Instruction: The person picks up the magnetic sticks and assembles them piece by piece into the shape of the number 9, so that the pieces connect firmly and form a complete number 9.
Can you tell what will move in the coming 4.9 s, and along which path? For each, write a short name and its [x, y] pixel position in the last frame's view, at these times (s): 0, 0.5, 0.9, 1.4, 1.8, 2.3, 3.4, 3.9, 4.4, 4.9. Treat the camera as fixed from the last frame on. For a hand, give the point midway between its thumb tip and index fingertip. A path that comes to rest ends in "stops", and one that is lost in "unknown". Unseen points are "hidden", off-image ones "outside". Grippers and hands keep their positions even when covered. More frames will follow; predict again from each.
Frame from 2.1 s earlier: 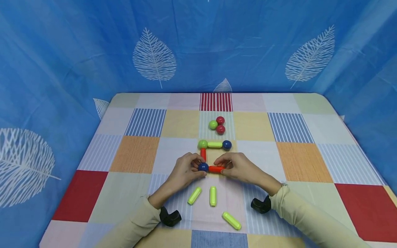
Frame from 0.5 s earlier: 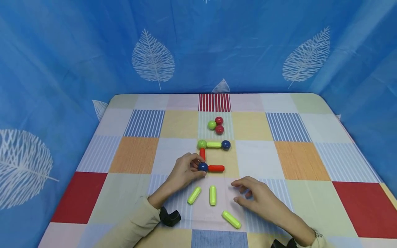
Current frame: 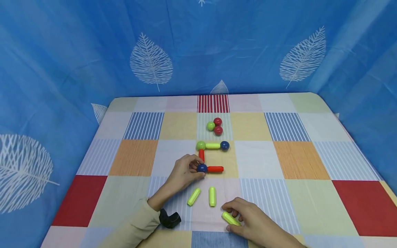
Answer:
lime green magnetic stick: [231, 220] [233, 211] [244, 178] [236, 161] [233, 157] [231, 156] [227, 156] stops
right hand: [224, 220] [228, 212] [242, 176] [236, 157] [233, 153] [232, 153] [228, 152] [227, 154] [227, 154] [234, 126]

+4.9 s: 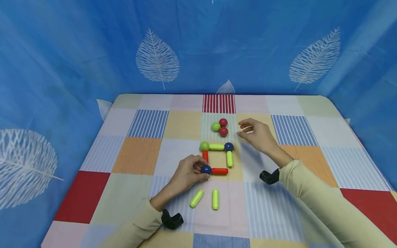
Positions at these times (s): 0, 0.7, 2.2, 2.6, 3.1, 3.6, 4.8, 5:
red magnetic ball: [223, 123] [223, 123] [266, 136] [267, 163] [239, 172] [234, 172] stops
right hand: [240, 128] [230, 119] [267, 136] [269, 165] [240, 174] [234, 174] [232, 145] [230, 145]

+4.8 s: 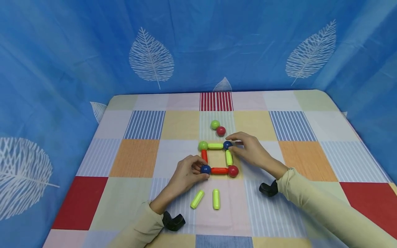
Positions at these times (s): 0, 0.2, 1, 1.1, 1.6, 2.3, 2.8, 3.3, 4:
right hand: [230, 144] [228, 144] [229, 143] [229, 143] [227, 146] [227, 147] [227, 147] [222, 163] [217, 207]

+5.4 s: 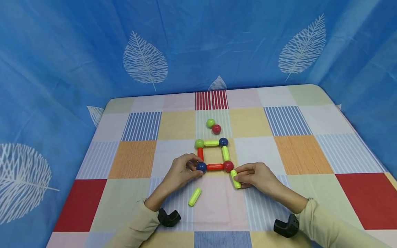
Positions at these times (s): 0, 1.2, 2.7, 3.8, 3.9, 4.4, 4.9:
lime green magnetic ball: [210, 123] [210, 123] [210, 123] [212, 123] [212, 124] [202, 123] [163, 147]
left hand: [203, 169] [204, 169] [204, 169] [213, 121] [214, 122] [204, 122] [164, 147]
right hand: [236, 177] [233, 177] [229, 146] [223, 142] stops

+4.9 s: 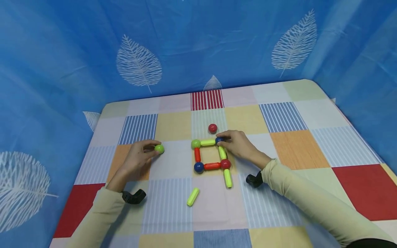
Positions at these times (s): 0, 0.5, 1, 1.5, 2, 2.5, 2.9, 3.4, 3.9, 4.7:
lime green magnetic ball: [159, 149] [169, 180] [179, 209] [202, 225] [223, 211] [231, 195] stops
left hand: [160, 149] [171, 182] [183, 211] [208, 228] [229, 214] [236, 199] [236, 196] [237, 195] [238, 195] [201, 192]

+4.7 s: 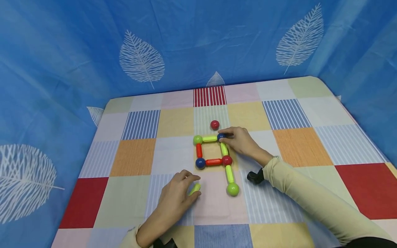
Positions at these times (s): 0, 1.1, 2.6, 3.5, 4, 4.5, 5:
lime green magnetic stick: [195, 191] [200, 189] [218, 190] stops
red magnetic ball: [215, 125] [215, 125] [215, 125] [215, 125] [216, 126] [199, 123] [169, 145]
left hand: [202, 188] [205, 189] [222, 192] [218, 124] [221, 122] [203, 123] [171, 143]

